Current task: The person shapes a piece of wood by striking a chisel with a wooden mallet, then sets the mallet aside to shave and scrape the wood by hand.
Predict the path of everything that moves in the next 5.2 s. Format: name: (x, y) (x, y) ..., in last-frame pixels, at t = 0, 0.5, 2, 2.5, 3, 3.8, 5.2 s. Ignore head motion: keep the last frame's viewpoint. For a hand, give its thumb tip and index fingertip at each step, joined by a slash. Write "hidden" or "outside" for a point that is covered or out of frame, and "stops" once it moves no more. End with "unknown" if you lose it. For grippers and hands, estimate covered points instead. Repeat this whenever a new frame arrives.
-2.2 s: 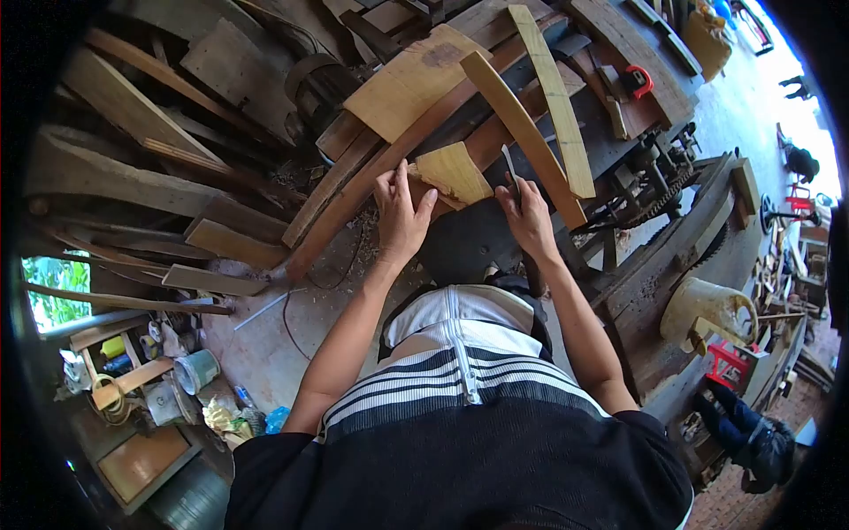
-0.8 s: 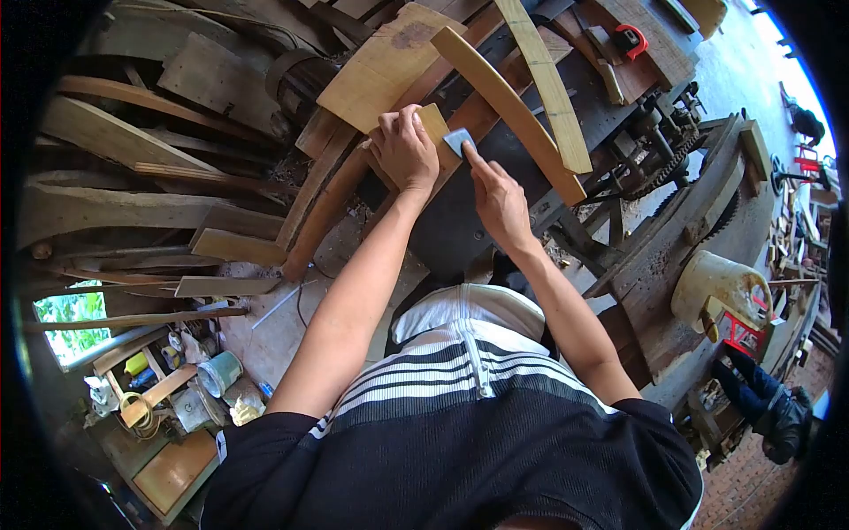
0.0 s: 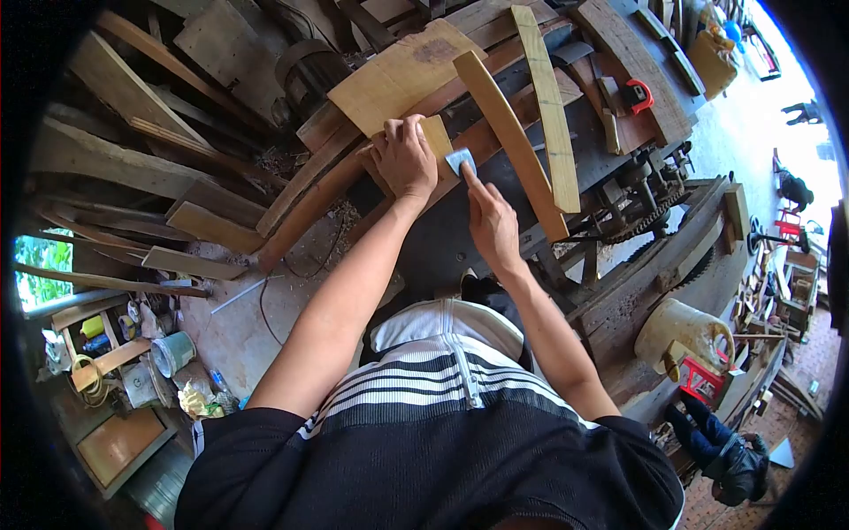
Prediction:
wide chisel with dark wooden handle: (488, 219) (498, 239) (512, 261) (490, 241) (486, 225) (487, 210) (519, 247)
small yellow shaped wood block: (422, 148) (425, 149) (427, 174) (423, 155) (419, 154) (430, 166) (433, 172)
left hand: (419, 126)/(418, 117) (423, 125)/(418, 116) (456, 193)/(459, 151) (428, 134)/(425, 119) (421, 133)/(422, 121) (426, 139)/(425, 127) (450, 145)/(438, 118)
right hand: (475, 194)/(466, 163) (485, 218)/(478, 188) (501, 232)/(507, 204) (471, 215)/(469, 185) (468, 200)/(460, 171) (471, 184)/(465, 159) (507, 218)/(506, 191)

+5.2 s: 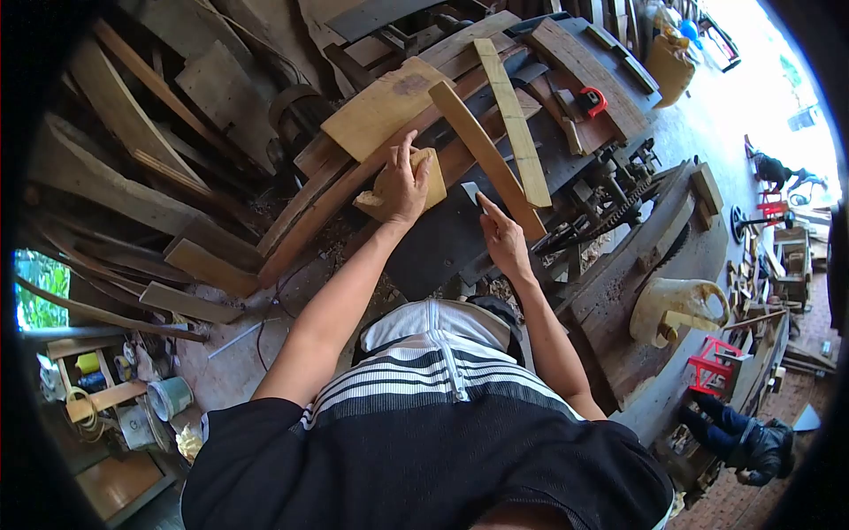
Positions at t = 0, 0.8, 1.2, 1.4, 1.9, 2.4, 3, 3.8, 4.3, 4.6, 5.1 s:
wide chisel with dark wooden handle: (500, 241) (490, 242) (460, 226) (457, 214) (457, 221) (460, 215) (466, 229) (497, 252) (492, 252) (483, 258) (482, 249)
small yellow shaped wood block: (417, 182) (403, 179) (405, 179) (405, 178) (402, 172) (401, 172) (411, 184) (416, 155) (450, 173) stops
left hand: (430, 157)/(417, 135) (413, 182)/(414, 164) (406, 158)/(404, 149) (405, 156)/(403, 148) (404, 155)/(402, 148) (399, 151)/(398, 144) (409, 163)/(407, 157) (427, 161)/(412, 140) (452, 187)/(451, 156) (457, 188)/(451, 161) (459, 190)/(446, 178)
right hand: (486, 216)/(482, 193) (475, 219)/(471, 196) (444, 200)/(438, 177) (440, 189)/(435, 166) (442, 197)/(435, 173) (443, 192)/(434, 168) (449, 204)/(444, 182) (486, 227)/(484, 202) (484, 207)/(485, 184) (477, 210)/(472, 187) (478, 206)/(475, 181)

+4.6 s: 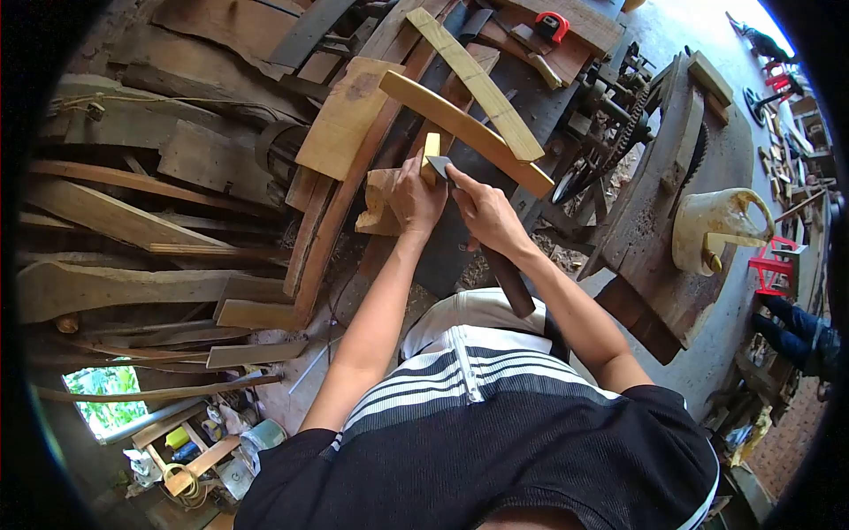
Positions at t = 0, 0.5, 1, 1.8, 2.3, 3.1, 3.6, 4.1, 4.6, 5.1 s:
wide chisel with dark wooden handle: (486, 238) (482, 228) (487, 246) (482, 232) (489, 256) (484, 231) (484, 252) (481, 236) (483, 226) (485, 260)
left hand: (440, 173)/(424, 148) (444, 173)/(427, 165) (440, 177)/(425, 166) (445, 176)/(427, 151) stops

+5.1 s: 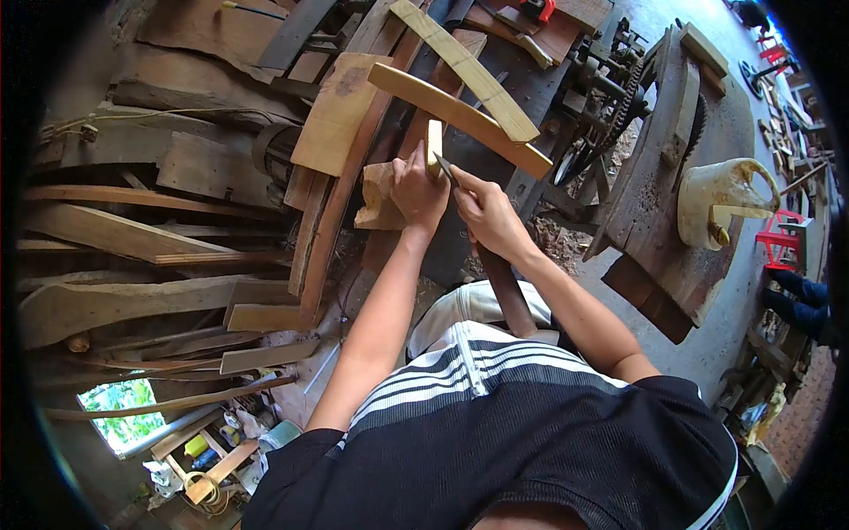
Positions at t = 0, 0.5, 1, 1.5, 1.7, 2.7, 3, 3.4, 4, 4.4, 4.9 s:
wide chisel with dark wooden handle: (486, 245) (479, 225) (479, 235) (479, 216) (482, 222) (487, 231) (485, 233) (479, 216) (481, 228) (479, 220) (477, 211)
right hand: (459, 187)/(450, 167) (453, 173)/(445, 151) (456, 176)/(447, 154) (456, 166)/(446, 147) (459, 165)/(448, 148) (459, 176)/(448, 155) (458, 177)/(449, 156) (457, 164)/(446, 146) (457, 164)/(447, 150) (457, 163)/(445, 155) (458, 163)/(445, 146)

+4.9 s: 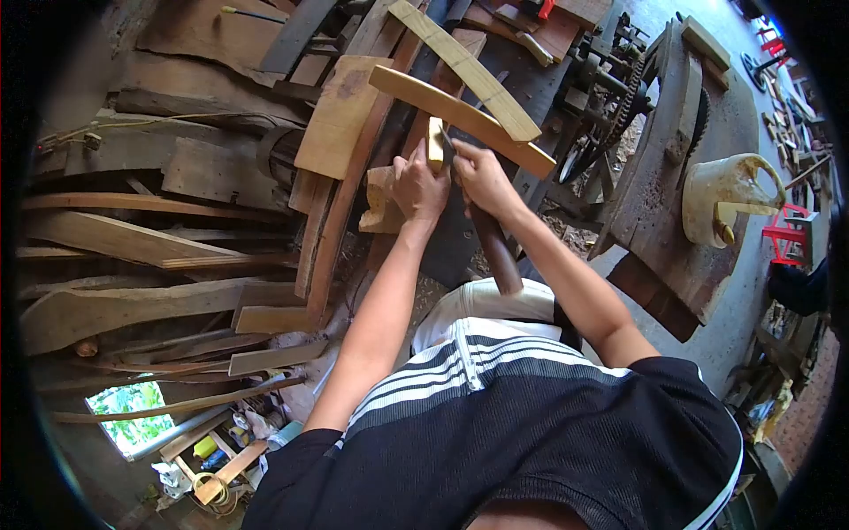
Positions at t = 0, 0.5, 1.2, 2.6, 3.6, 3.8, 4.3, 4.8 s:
wide chisel with dark wooden handle: (480, 212) (485, 237) (479, 224) (484, 201) (485, 213) (482, 215) (485, 198) (483, 214)

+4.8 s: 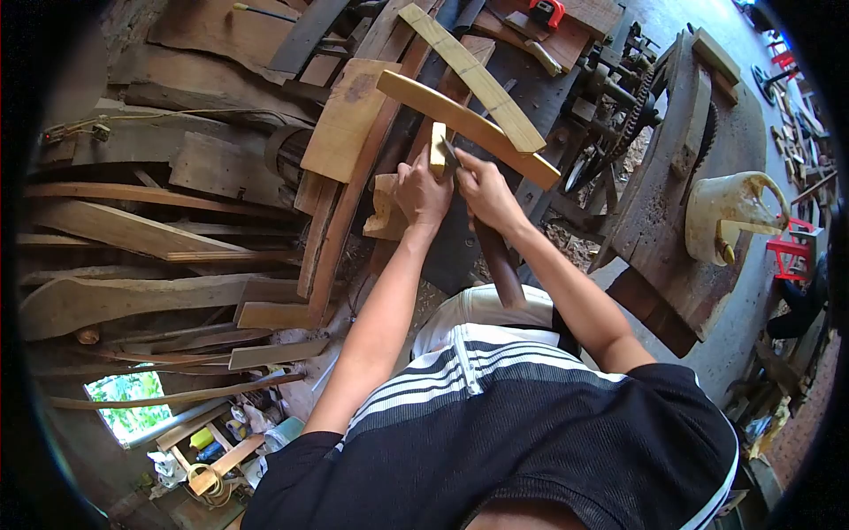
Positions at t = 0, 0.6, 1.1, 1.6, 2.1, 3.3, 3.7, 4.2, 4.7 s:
wide chisel with dark wooden handle: (484, 224) (489, 240) (486, 233) (485, 224) (483, 210) (479, 210) (475, 195) (478, 223) (437, 265)
small yellow shaped wood block: (438, 150) (438, 150) (439, 149) (441, 150) (438, 149) (435, 146) (435, 149) (399, 193) (373, 239)
left hand: (449, 166)/(433, 145) (448, 167)/(434, 147) (450, 167)/(432, 146) (450, 167)/(432, 143) (448, 168)/(430, 143) (445, 168)/(427, 144) (442, 169)/(426, 145) (404, 203)/(408, 185) (352, 217)/(364, 212)
right hand: (462, 170)/(454, 150) (465, 185)/(455, 166) (466, 178)/(453, 164) (466, 170)/(451, 158) (463, 157)/(450, 146) (460, 154)/(447, 145) (455, 142)/(447, 132) (443, 165)/(446, 176) (394, 234)/(412, 192)

